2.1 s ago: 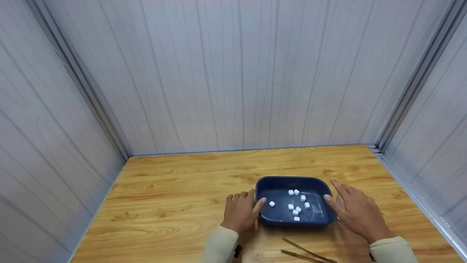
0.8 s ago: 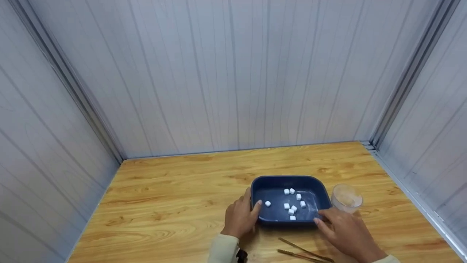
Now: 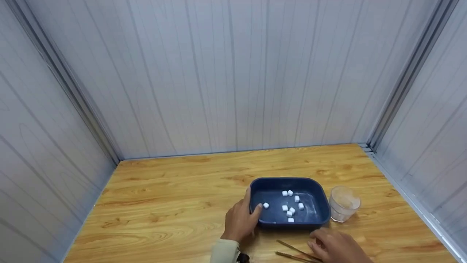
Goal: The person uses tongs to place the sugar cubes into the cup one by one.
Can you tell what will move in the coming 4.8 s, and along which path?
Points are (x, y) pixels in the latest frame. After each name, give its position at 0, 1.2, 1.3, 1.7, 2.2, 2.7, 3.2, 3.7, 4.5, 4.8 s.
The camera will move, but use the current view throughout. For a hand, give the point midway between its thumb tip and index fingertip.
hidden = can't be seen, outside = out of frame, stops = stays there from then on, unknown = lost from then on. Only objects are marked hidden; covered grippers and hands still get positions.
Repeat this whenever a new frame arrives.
metal tongs: (304, 254) (301, 254) (302, 254) (301, 253) (302, 251) (305, 247) (308, 236) (310, 226) (317, 216) (317, 216)
right hand: (307, 241) (303, 255) (303, 255) (305, 254) (308, 254) (309, 249) (313, 242) (316, 232) (320, 220) (320, 218)

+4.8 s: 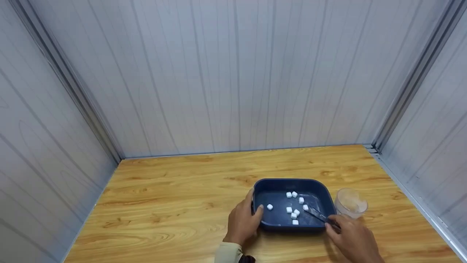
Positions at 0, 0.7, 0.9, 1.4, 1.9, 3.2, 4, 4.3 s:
metal tongs: (323, 218) (322, 215) (322, 215) (322, 215) (322, 214) (326, 214) (335, 210) (342, 209)
white sugar cube: (306, 207) (306, 207) (306, 207) (306, 206) (305, 206) (308, 204) (316, 197) (322, 194)
right hand: (326, 221) (324, 218) (324, 218) (322, 217) (322, 217) (329, 217) (338, 214) (345, 213)

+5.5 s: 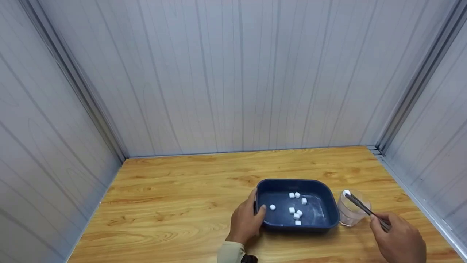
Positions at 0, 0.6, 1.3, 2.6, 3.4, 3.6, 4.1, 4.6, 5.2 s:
metal tongs: (367, 210) (369, 212) (369, 213) (367, 214) (365, 213) (366, 213) (365, 213) (366, 210) (358, 207)
right hand: (371, 216) (375, 218) (373, 219) (371, 219) (370, 218) (369, 217) (368, 218) (369, 215) (360, 212)

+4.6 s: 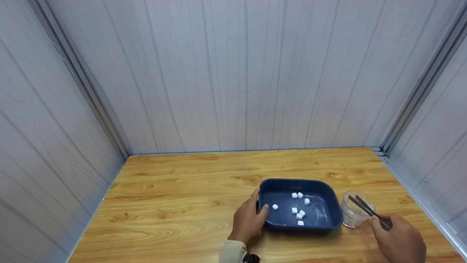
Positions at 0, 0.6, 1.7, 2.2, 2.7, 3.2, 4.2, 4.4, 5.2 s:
metal tongs: (370, 211) (361, 208) (337, 211) (328, 216) (326, 218) (324, 219) (321, 219) stops
right hand: (373, 217) (364, 213) (339, 216) (330, 219) (327, 220) (327, 221) (322, 220) stops

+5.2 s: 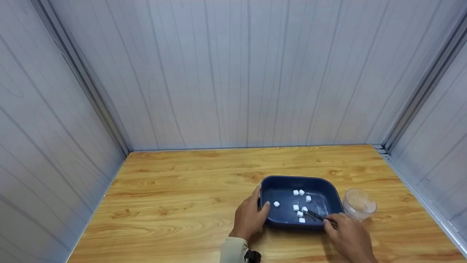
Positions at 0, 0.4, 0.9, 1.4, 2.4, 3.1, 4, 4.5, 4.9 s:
metal tongs: (322, 218) (322, 218) (325, 216) (328, 216) (338, 214) (346, 214) (363, 212) (369, 212) (372, 213)
white sugar cube: (304, 209) (305, 209) (307, 205) (310, 205) (318, 203) (326, 199) (342, 195) (348, 195) (349, 198)
right hand: (323, 219) (323, 219) (326, 217) (329, 217) (340, 217) (347, 215) (365, 215) (372, 216) (376, 216)

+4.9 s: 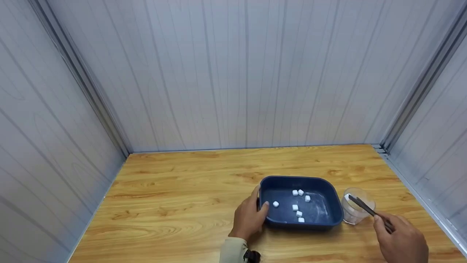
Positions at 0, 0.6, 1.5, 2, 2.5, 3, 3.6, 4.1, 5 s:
metal tongs: (371, 212) (372, 213) (371, 211) (367, 208) (349, 209) (330, 211) (326, 213) (319, 215) (312, 216)
right hand: (374, 215) (376, 217) (375, 216) (370, 213) (352, 212) (332, 213) (327, 214) (322, 217) (314, 217)

